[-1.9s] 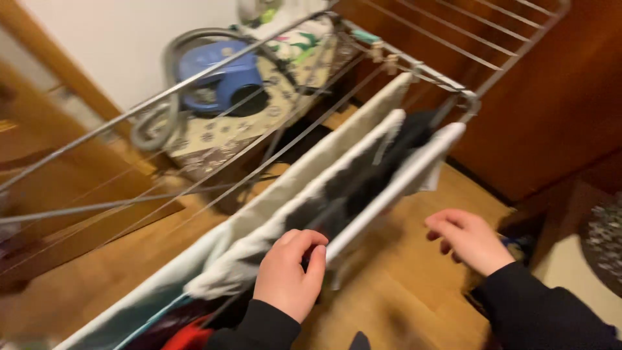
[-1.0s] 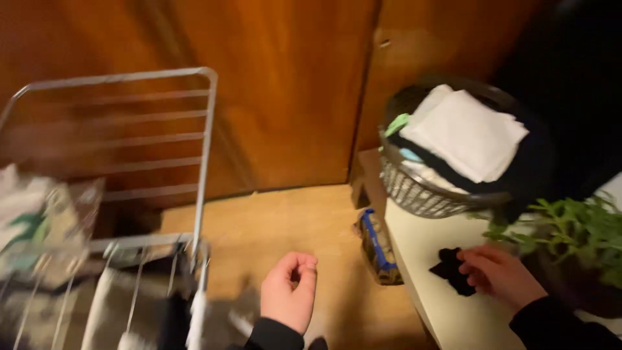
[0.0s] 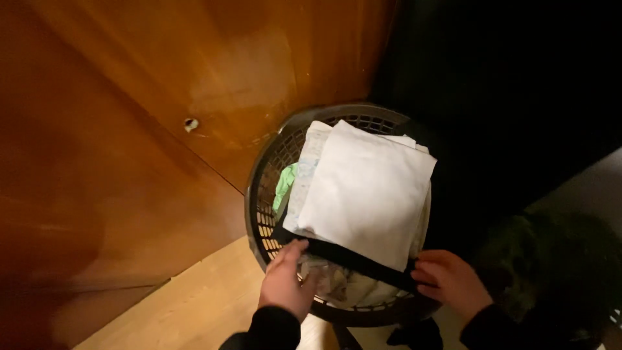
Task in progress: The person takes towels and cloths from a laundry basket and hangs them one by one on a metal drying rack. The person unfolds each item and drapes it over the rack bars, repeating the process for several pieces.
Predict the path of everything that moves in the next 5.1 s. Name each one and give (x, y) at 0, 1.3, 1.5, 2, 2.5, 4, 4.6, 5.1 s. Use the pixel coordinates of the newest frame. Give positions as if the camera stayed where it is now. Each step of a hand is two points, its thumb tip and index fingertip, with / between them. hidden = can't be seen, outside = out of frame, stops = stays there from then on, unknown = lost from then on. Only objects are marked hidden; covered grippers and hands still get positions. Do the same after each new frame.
plain white cloth: (367, 192) (344, 199) (325, 225) outside hidden hidden hidden hidden
left hand: (315, 272)/(306, 243) (265, 260)/(271, 241) (218, 291)/(227, 272) outside unknown
right hand: (421, 261)/(417, 257) (346, 209)/(329, 187) (307, 219)/(312, 200) (248, 316)/(225, 313) unknown

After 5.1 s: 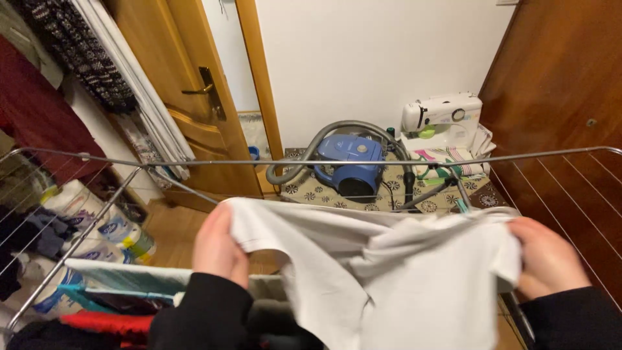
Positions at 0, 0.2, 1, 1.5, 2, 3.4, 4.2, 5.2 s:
plain white cloth: (379, 272) (371, 246) (372, 260) (347, 271) (348, 262) (420, 219) (395, 215) (388, 197)
left hand: (235, 209)/(242, 210) (161, 206)/(173, 201) (308, 241)/(320, 250) (311, 251)/(302, 267) (317, 243)/(319, 254) (354, 228)/(363, 224) (274, 192)/(281, 198) (328, 149)/(325, 150)
right hand: (501, 230)/(496, 224) (595, 210)/(588, 208) (407, 280)/(418, 283) (379, 277)/(408, 272) (406, 262)/(414, 252) (461, 176)/(455, 161) (505, 180)/(515, 204) (431, 240)/(434, 195)

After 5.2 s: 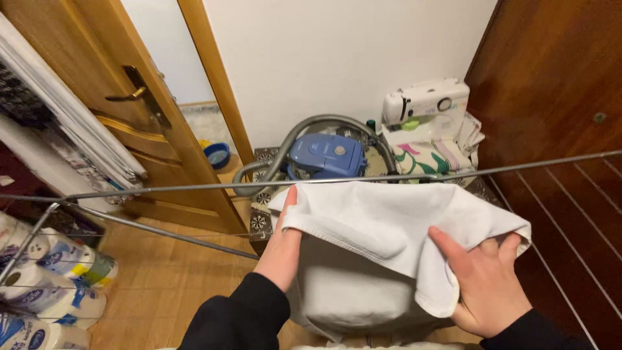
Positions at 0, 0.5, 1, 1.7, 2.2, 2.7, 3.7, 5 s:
plain white cloth: (379, 248) (359, 246) (350, 284) (356, 304) (366, 313) (362, 312) (355, 306) (325, 313)
left hand: (293, 201)/(292, 186) (307, 203)/(308, 194) (297, 322)/(314, 309) (292, 312)/(289, 321) (303, 327)/(278, 323) (271, 319)/(277, 311) (251, 306)/(253, 311) (226, 304)/(239, 301)
right hand: (434, 292)/(435, 232) (433, 324)/(416, 295) (402, 300)/(424, 314) (423, 294)/(423, 295) (452, 319)/(464, 308) (465, 312)/(465, 292) (463, 288)/(452, 266) (422, 317)/(413, 311)

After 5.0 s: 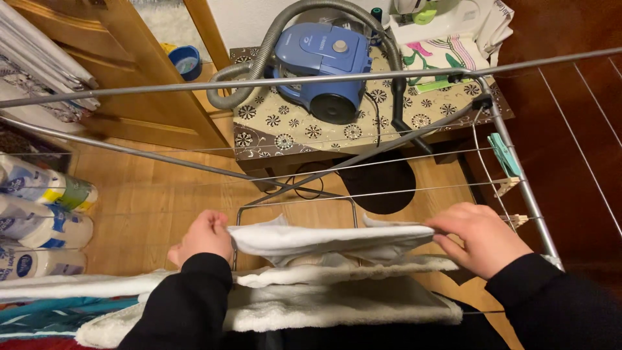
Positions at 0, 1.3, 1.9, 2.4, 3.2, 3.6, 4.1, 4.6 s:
plain white cloth: (330, 240) (434, 225) stops
left hand: (214, 229)/(228, 226) (331, 266)/(330, 248) outside/(431, 348) outside outside outside outside outside
right hand: (434, 238)/(424, 232) (496, 234)/(484, 220) outside outside outside outside outside outside

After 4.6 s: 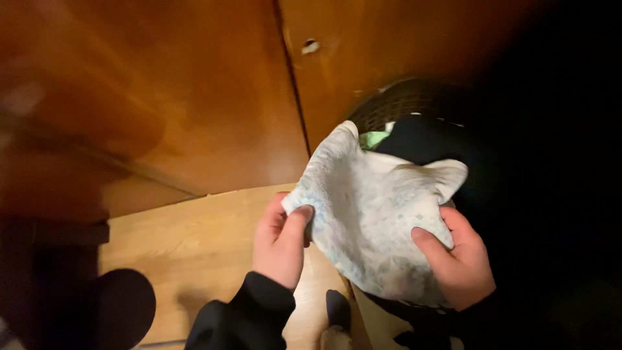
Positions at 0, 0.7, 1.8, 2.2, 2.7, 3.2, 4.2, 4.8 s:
pale floral towel: (374, 214) (206, 349) hidden hidden hidden hidden hidden hidden
left hand: (305, 210)/(308, 213) outside outside unknown
right hand: (417, 231)/(421, 213) (249, 279)/(246, 264) unknown

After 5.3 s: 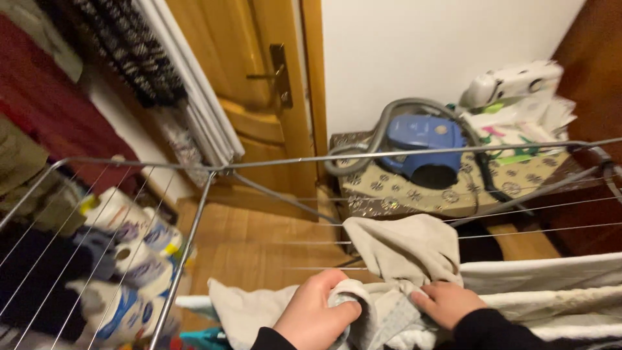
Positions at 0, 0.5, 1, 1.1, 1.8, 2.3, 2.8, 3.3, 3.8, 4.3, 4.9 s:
pale floral towel: (379, 287) (376, 307) (390, 293) (390, 292) (378, 304) (397, 271) (414, 263) (406, 241) (395, 237) (384, 210) (373, 250)
left hand: (353, 307)/(355, 300) (351, 327)/(356, 318) (378, 296)/(377, 304) (378, 292)/(379, 301) (384, 295)/(389, 298) (391, 280)/(396, 265) (371, 302)/(365, 283) (265, 252)/(267, 260) (267, 199)/(311, 206) (330, 150)/(336, 135) (329, 264)/(348, 245)
right hand: (412, 295)/(421, 299) (395, 297)/(404, 294) (429, 269)/(446, 248) (433, 269)/(432, 257) (393, 291)/(393, 293) (421, 251)/(413, 255) (476, 223)/(464, 219) (538, 205)/(529, 200) (531, 223)/(519, 215) (430, 233)/(426, 213) (387, 262)/(396, 274)

